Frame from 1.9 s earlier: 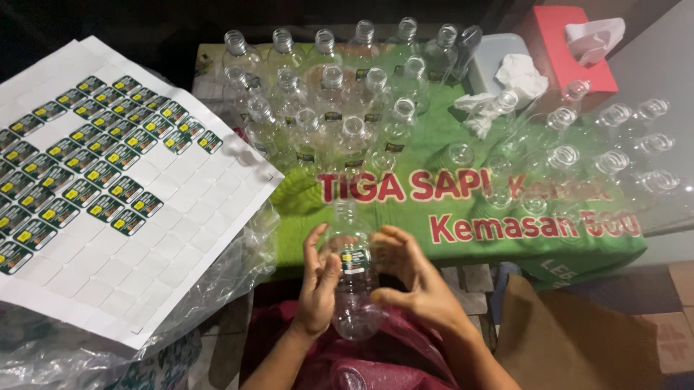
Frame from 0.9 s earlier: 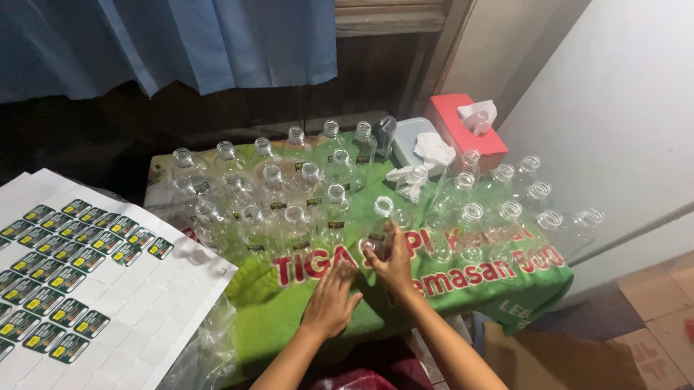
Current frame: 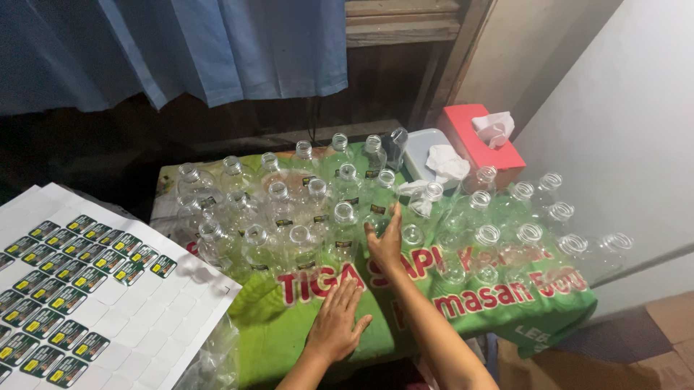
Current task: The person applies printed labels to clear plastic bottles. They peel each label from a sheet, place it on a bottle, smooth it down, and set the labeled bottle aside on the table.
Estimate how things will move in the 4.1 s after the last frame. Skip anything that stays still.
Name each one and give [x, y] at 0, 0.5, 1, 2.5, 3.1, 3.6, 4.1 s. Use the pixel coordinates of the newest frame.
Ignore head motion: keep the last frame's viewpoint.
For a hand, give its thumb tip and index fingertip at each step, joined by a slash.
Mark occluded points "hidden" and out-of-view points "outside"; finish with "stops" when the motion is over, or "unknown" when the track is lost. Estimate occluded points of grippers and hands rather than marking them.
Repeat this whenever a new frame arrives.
clear plastic bottle: [421, 218] [421, 218] [421, 218] [301, 354] [300, 330] [267, 311] [250, 296]
left hand: [370, 316]/[358, 284] [370, 313]/[359, 282] [370, 314]/[358, 283] [295, 384]/[284, 324] [308, 353]/[281, 309] [271, 335]/[231, 313] [241, 332]/[191, 328]
right hand: [367, 223]/[400, 199] [367, 213]/[399, 188] [392, 247]/[424, 240] [339, 377]/[311, 358] [300, 354]/[309, 311] [270, 338]/[286, 296] [254, 323]/[269, 285]

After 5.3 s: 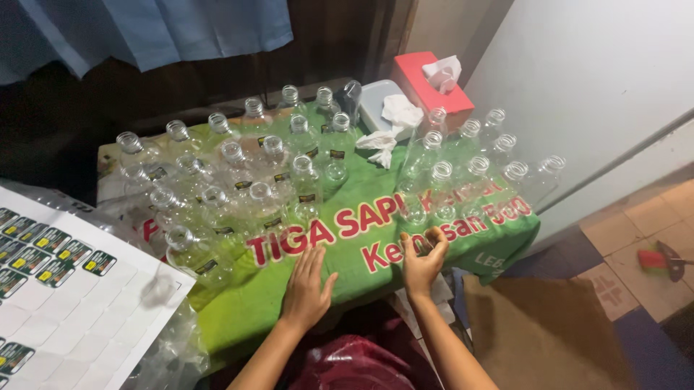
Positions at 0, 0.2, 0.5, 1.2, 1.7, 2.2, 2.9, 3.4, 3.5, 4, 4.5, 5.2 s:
clear plastic bottle: [426, 198] [426, 198] [425, 203] [405, 195] [381, 207] [314, 259] [232, 328] [214, 338] [213, 343] [237, 345] [216, 370] [219, 369]
left hand: [334, 275]/[321, 248] [340, 266]/[325, 238] [337, 267]/[320, 240] [333, 267]/[319, 241] [340, 275]/[318, 244] [307, 319]/[279, 273] [178, 375]/[216, 309] [200, 377]/[187, 320] [178, 376]/[191, 323] [169, 369]/[195, 324] outside/[177, 344] outside/[153, 354]
right hand: [404, 235]/[433, 228] [410, 225]/[441, 222] [406, 216]/[438, 213] [386, 215]/[422, 203] [361, 225]/[392, 204] [306, 301]/[327, 254] [244, 375]/[234, 321] outside/[210, 340] outside/[212, 350] outside/[224, 311] outside/[191, 328] outside/[185, 328]

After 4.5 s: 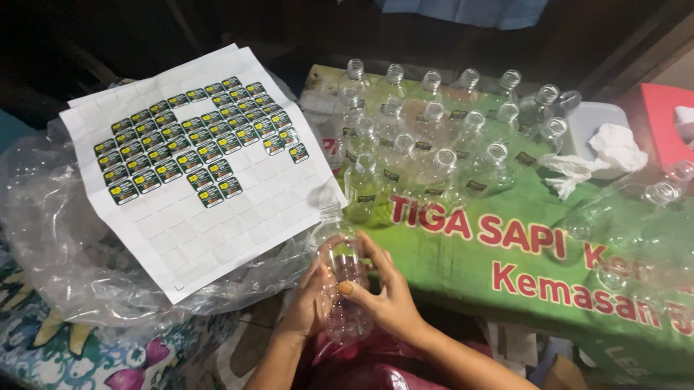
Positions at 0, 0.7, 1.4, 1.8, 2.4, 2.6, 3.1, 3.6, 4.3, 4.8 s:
clear plastic bottle: [343, 276] [344, 276] [324, 289] [323, 280] [329, 281] [335, 293] [324, 294] [324, 290] [326, 288] [308, 282]
left hand: [323, 267]/[345, 238] [316, 270]/[324, 234] [287, 263]/[319, 237] [300, 271]/[315, 222] [309, 270]/[325, 230] [313, 278]/[336, 238] [297, 267]/[338, 239] [298, 263]/[336, 237] [321, 271]/[322, 234] [278, 263]/[305, 233]
right hand: [341, 288]/[360, 232] [334, 283]/[362, 229] [343, 292]/[342, 256] [331, 307]/[323, 279] [335, 314]/[327, 281] [339, 302]/[340, 256] [341, 308]/[334, 272] [337, 315]/[326, 285] [333, 312]/[329, 272] [329, 312]/[326, 269]

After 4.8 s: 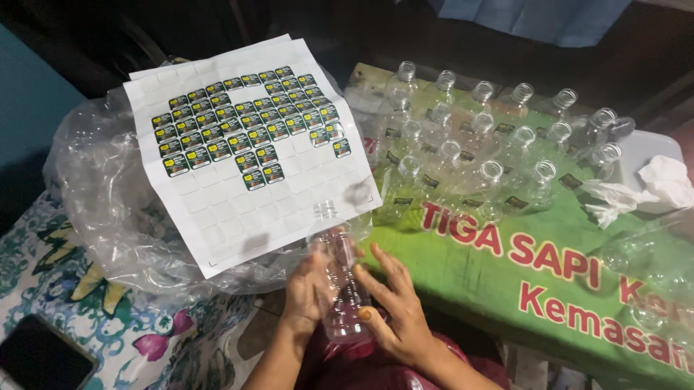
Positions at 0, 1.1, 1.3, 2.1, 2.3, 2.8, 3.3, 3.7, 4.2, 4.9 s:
clear plastic bottle: [339, 277] [341, 279] [318, 280] [305, 280] [303, 279] [284, 265] [245, 244] [244, 231] stops
left hand: [313, 255]/[339, 230] [320, 264]/[327, 224] [285, 250]/[324, 229] [294, 254]/[335, 233] [286, 249]/[326, 228] [245, 255]/[275, 216] [207, 239]/[223, 202] [211, 227]/[220, 194] stops
right hand: [357, 310]/[359, 267] [349, 302]/[359, 239] [334, 321]/[335, 265] [325, 313]/[319, 268] [322, 312]/[316, 270] [327, 223]/[326, 204] [287, 191]/[284, 179] [255, 175]/[247, 159] [257, 176]/[248, 166] [257, 176]/[252, 170]

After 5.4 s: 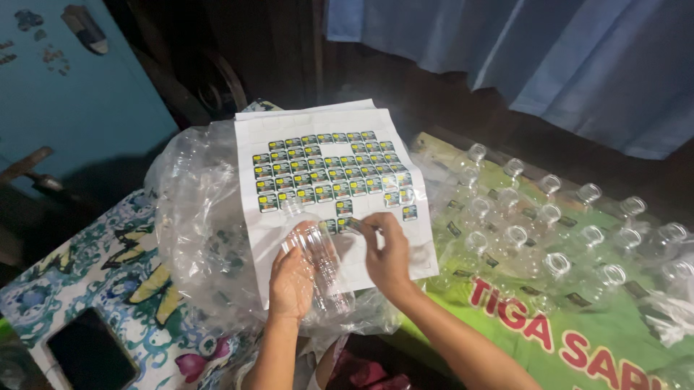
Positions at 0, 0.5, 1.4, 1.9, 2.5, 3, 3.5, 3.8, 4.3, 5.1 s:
clear plastic bottle: [319, 260] [426, 331] [514, 379] [514, 379] [512, 379] [514, 380] [512, 377] [513, 376] [508, 370] [502, 352]
green and yellow printed label: [354, 224] [483, 323] [525, 388] [522, 387] [520, 387] [522, 387] [521, 384] [522, 384] [516, 382] [507, 368]
left hand: [296, 249]/[306, 223] [424, 319]/[424, 279] [506, 365]/[504, 321] [507, 365]/[504, 322] [506, 366]/[503, 321] [507, 369]/[503, 322] [506, 365]/[502, 320] [507, 365]/[503, 319] [502, 367]/[491, 314] [495, 358]/[481, 303]
right hand: [364, 227]/[367, 223] [499, 331]/[501, 321] outside/[549, 379] outside/[550, 383] outside/[550, 389] [531, 389]/outside outside [531, 389]/outside [552, 383]/[555, 377] [552, 384]/[556, 356]

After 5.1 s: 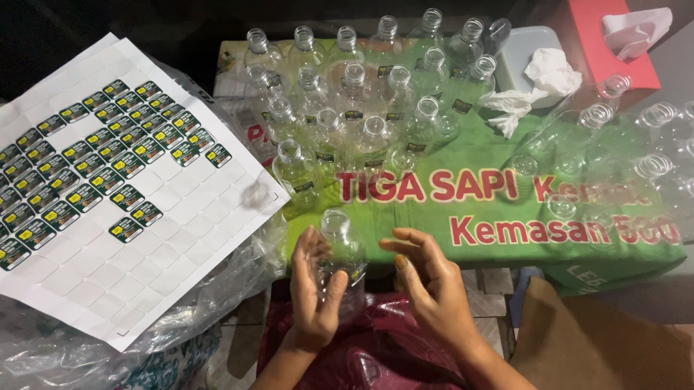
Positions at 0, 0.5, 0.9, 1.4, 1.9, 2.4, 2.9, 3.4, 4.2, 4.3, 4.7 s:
clear plastic bottle: [340, 268] [352, 279] [350, 280] [350, 278] [426, 244] [487, 176] [480, 140] [456, 148] stops
green and yellow printed label: [355, 276] [359, 274] [358, 274] [352, 271] [422, 257] [480, 184] [477, 145] [454, 154] stops
left hand: [342, 274]/[311, 228] [336, 263]/[335, 226] [335, 265]/[333, 226] [329, 258]/[329, 223] [380, 229]/[388, 193] [436, 224]/[433, 197] [438, 220]/[434, 194] [397, 228]/[399, 212] [93, 222]/[40, 210] [99, 221]/[42, 211] [103, 222]/[50, 211]
right hand: [398, 261]/[395, 233] [372, 269]/[378, 244] [374, 264]/[377, 243] [369, 296]/[375, 239] [400, 271]/[429, 219] [457, 187]/[497, 159] [453, 157]/[492, 125] [433, 172]/[464, 154] [97, 190]/[86, 178] [75, 181]/[61, 171] [82, 174]/[78, 171]

